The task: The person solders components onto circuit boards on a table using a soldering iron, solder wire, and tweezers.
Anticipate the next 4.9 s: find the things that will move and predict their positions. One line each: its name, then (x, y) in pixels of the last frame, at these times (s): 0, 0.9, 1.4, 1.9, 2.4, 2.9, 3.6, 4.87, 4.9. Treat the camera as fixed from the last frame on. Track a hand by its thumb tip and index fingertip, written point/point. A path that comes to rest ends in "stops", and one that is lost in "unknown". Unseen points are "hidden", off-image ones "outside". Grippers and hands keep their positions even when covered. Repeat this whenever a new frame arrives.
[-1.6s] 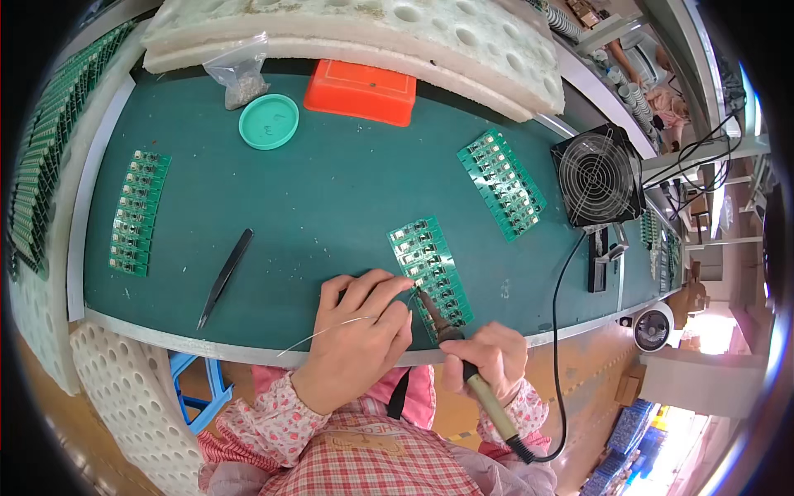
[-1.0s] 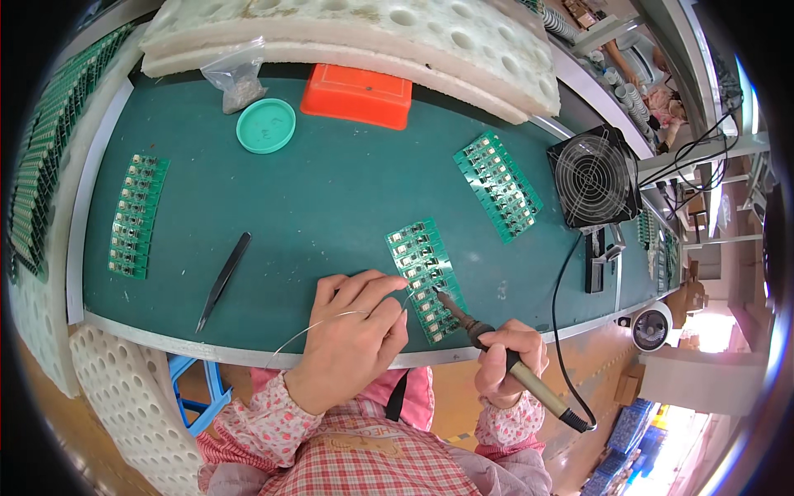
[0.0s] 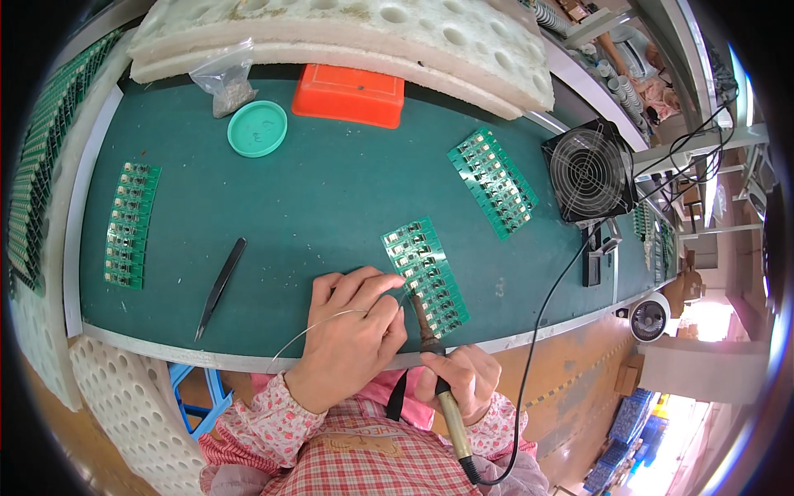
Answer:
soldering iron: (444, 391) (489, 378) (500, 361) (477, 364) (460, 375) (504, 353) (467, 360) (505, 326) (503, 326)
solder wire: (339, 314) (336, 315) (335, 311) (339, 312) (338, 313) (334, 307) (339, 305) (326, 291) (326, 290)
left hand: (395, 317)/(387, 315) (396, 317)/(377, 329) (394, 312)/(383, 314) (393, 310)/(378, 323) (391, 312)/(378, 320) (392, 303)/(379, 316) (392, 300)/(383, 303) (383, 290)/(373, 298) (383, 288)/(372, 295)
right hand: (415, 367)/(431, 352) (460, 358)/(465, 351) (465, 335)/(474, 332) (440, 335)/(449, 331) (431, 345)/(438, 343) (475, 331)/(479, 323) (431, 329)/(440, 324) (482, 301)/(483, 303) (475, 302)/(482, 303)

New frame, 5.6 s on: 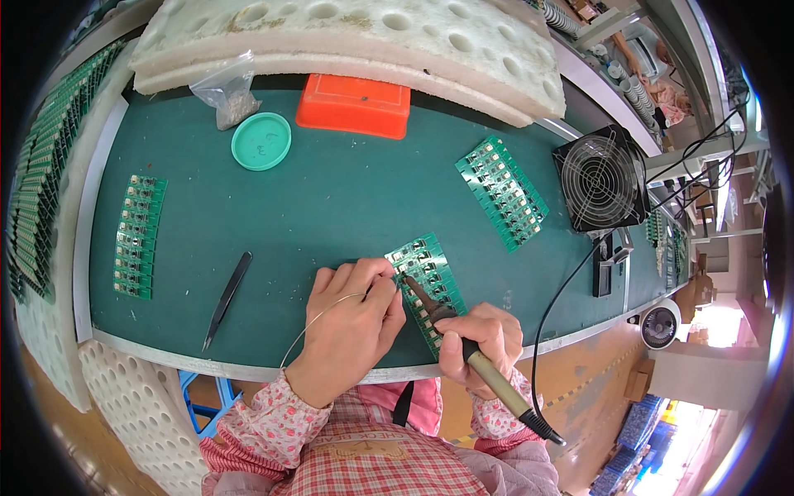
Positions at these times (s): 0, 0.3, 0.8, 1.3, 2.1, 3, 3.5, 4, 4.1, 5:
soldering iron: (476, 358) (450, 370) (511, 338) (493, 341) (446, 356) (502, 301) (499, 300) (497, 338) (483, 335) (498, 322)
solder wire: (339, 300) (340, 301) (331, 300) (329, 298) (332, 294) (332, 291) (333, 289) (328, 285) (328, 283) (335, 309)
green circuit board panel: (428, 291) (428, 291) (428, 291) (428, 291) (428, 291) (428, 291) (428, 291) (428, 291) (428, 291) (415, 302)
left hand: (393, 300)/(387, 295) (392, 299)/(387, 295) (388, 300)/(383, 297) (388, 289)/(377, 298) (387, 290)/(381, 288) (385, 286)/(379, 289) (384, 284)/(379, 287) (381, 285)/(372, 293) (379, 284)/(370, 292) (380, 305)/(384, 286)
right hand: (437, 327)/(447, 322) (426, 335)/(430, 333) (477, 316)/(484, 319) (455, 313)/(464, 312) (419, 323)/(424, 322) (481, 279)/(476, 287) (475, 278)/(473, 283) (461, 325)/(485, 305) (440, 331)/(481, 304) (461, 325)/(505, 291)

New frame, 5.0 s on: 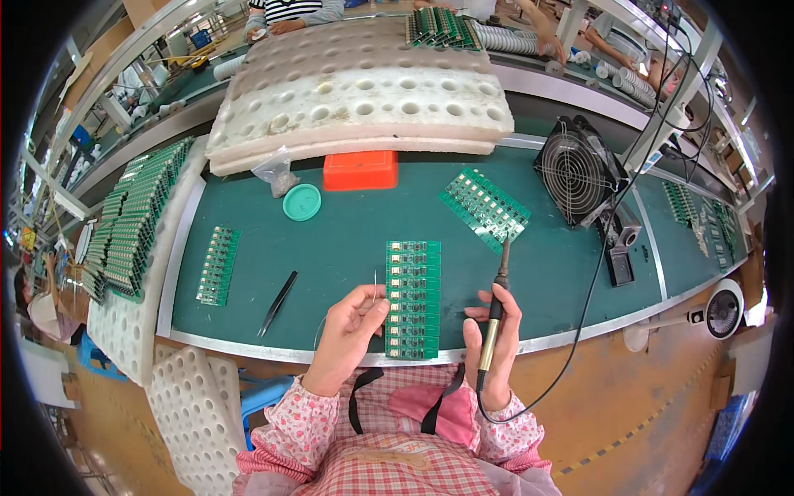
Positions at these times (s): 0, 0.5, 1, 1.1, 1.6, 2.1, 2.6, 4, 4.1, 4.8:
soldering iron: (495, 315) (490, 318) (491, 317) (492, 318) (491, 320) (494, 318) (497, 316) (513, 264) (494, 272) (468, 288)
solder wire: (354, 308) (348, 316) (349, 317) (349, 318) (349, 317) (340, 312) (213, 268) (288, 324) (313, 321) (348, 349)
green circuit board panel: (413, 299) (402, 308) (399, 308) (399, 308) (399, 308) (388, 302) (243, 259) (222, 265) stops
green circuit board panel: (481, 213) (481, 213) (481, 213) (481, 213) (481, 213) (481, 213) (481, 213) (463, 245) (443, 262) (419, 325)
left hand: (385, 302)/(392, 293) (370, 308)/(383, 297) (368, 308)/(381, 299) (368, 307)/(381, 298) (368, 309)/(381, 297) (360, 304)/(373, 292) (226, 264)/(224, 255) (328, 319)/(312, 306) (362, 325)/(344, 301) (382, 358)/(388, 329)
right hand: (462, 321)/(495, 286) (468, 319)/(490, 290) (473, 317)/(488, 291) (474, 317)/(489, 291) (476, 316)/(491, 291) (479, 314)/(493, 289) (484, 315)/(494, 290) (489, 268)/(505, 234) (471, 278)/(483, 241) (439, 295)/(443, 253)

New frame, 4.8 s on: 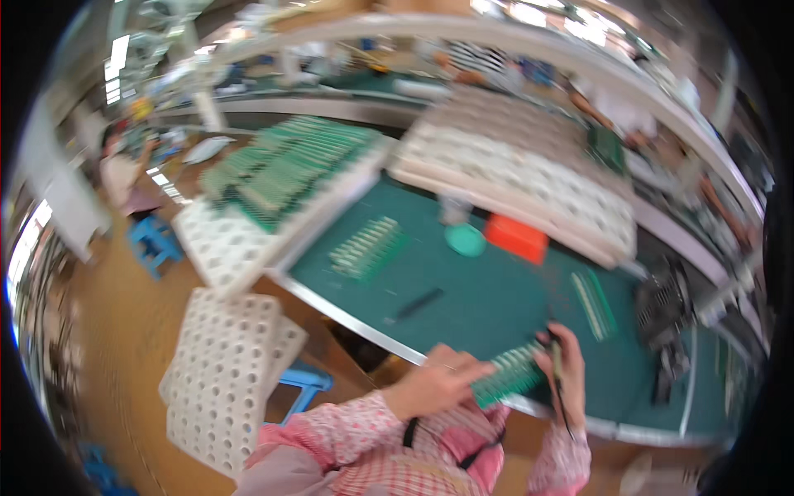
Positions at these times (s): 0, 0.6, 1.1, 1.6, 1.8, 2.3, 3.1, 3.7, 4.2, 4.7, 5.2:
soldering iron: (556, 360) (531, 385) (519, 388) (517, 373) (509, 369) (508, 365) (508, 367) (508, 366) (508, 367) (507, 371) (536, 385)
solder wire: (447, 370) (455, 401) (445, 385) (385, 309) (385, 301) (398, 303) (401, 318) (403, 319) (404, 319) (420, 315) (457, 324)
black tweezers: (416, 305) (416, 305) (416, 305) (416, 305) (420, 299) (414, 303) (416, 315) (418, 316) (418, 316) (431, 312) (469, 323)
green circuit board panel: (509, 374) (510, 373) (496, 362) (497, 366) (490, 362) (490, 362) (490, 362) (490, 362) (490, 362) (490, 364) (497, 362)
left hand: (467, 389)/(492, 365) (487, 423)/(502, 392) (479, 403)/(474, 395) (408, 316)/(403, 313) (402, 311)/(407, 296) (420, 323)/(423, 314) (420, 323)/(423, 314) (421, 322)/(426, 314) (421, 322)/(425, 314) (439, 322)/(443, 315) (474, 333)/(479, 326)
right hand: (533, 357)/(550, 326) (511, 391)/(529, 367) (493, 408)/(502, 393) (488, 390)/(504, 363) (480, 386)/(497, 358) (478, 382)/(493, 353) (480, 383)/(494, 354) (480, 383)/(493, 354) (480, 383)/(493, 354) (482, 388)/(495, 359) (518, 382)/(530, 364)

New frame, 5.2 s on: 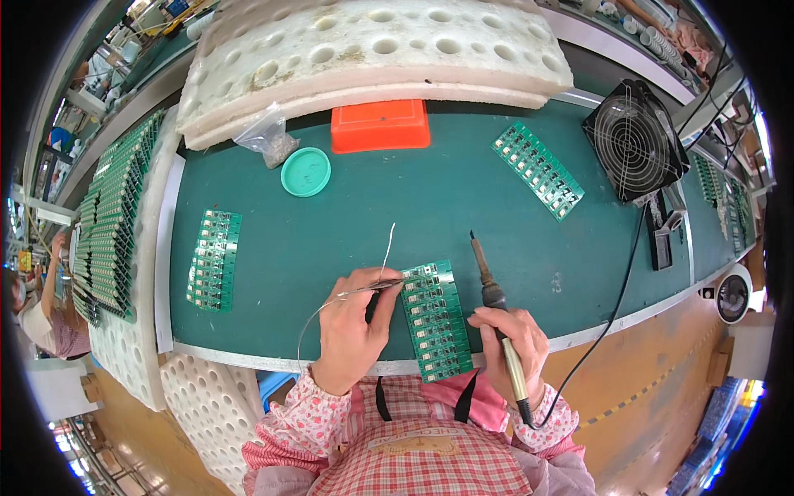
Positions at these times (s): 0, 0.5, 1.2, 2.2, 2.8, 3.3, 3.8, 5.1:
soldering iron: (501, 329) (502, 330) (511, 326) (498, 303) (497, 331) (484, 348) (515, 346) (521, 345)
solder wire: (360, 289) (359, 297) (362, 299) (364, 302) (362, 301) (364, 302) (361, 300) (332, 299)
black tweezers: (371, 288) (371, 294) (375, 296) (379, 297) (378, 298) (380, 298) (374, 298) (345, 293)
left hand: (389, 286)/(389, 278) (391, 292)/(391, 280) (390, 290)/(393, 279) (392, 293)/(396, 282) (391, 292)/(395, 281) (392, 292)/(394, 283) (391, 290)/(393, 281) (364, 290)/(368, 281)
right hand: (477, 325)/(481, 310) (476, 325)/(484, 308) (480, 329)/(492, 308) (491, 305)/(486, 288) (472, 321)/(472, 316) (455, 336)/(459, 327) (505, 345)/(501, 333) (520, 341)/(513, 329)

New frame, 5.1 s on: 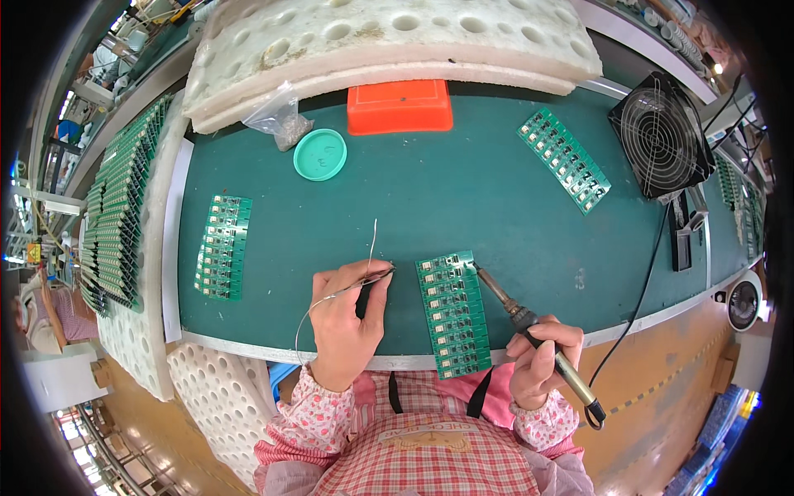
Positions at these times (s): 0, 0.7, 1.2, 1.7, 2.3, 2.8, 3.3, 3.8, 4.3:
soldering iron: (542, 343) (541, 343) (540, 342) (539, 343) (540, 344) (538, 334) (536, 323) (527, 312) (519, 343)
solder wire: (347, 289) (347, 292) (347, 291) (352, 292) (380, 302) stops
black tweezers: (361, 283) (361, 287) (360, 286) (368, 288) (393, 301) stops
left hand: (381, 280)/(385, 270) (381, 281)/(383, 272) (380, 281)/(383, 272) (388, 288)/(389, 278) (410, 294)/(416, 282) stops

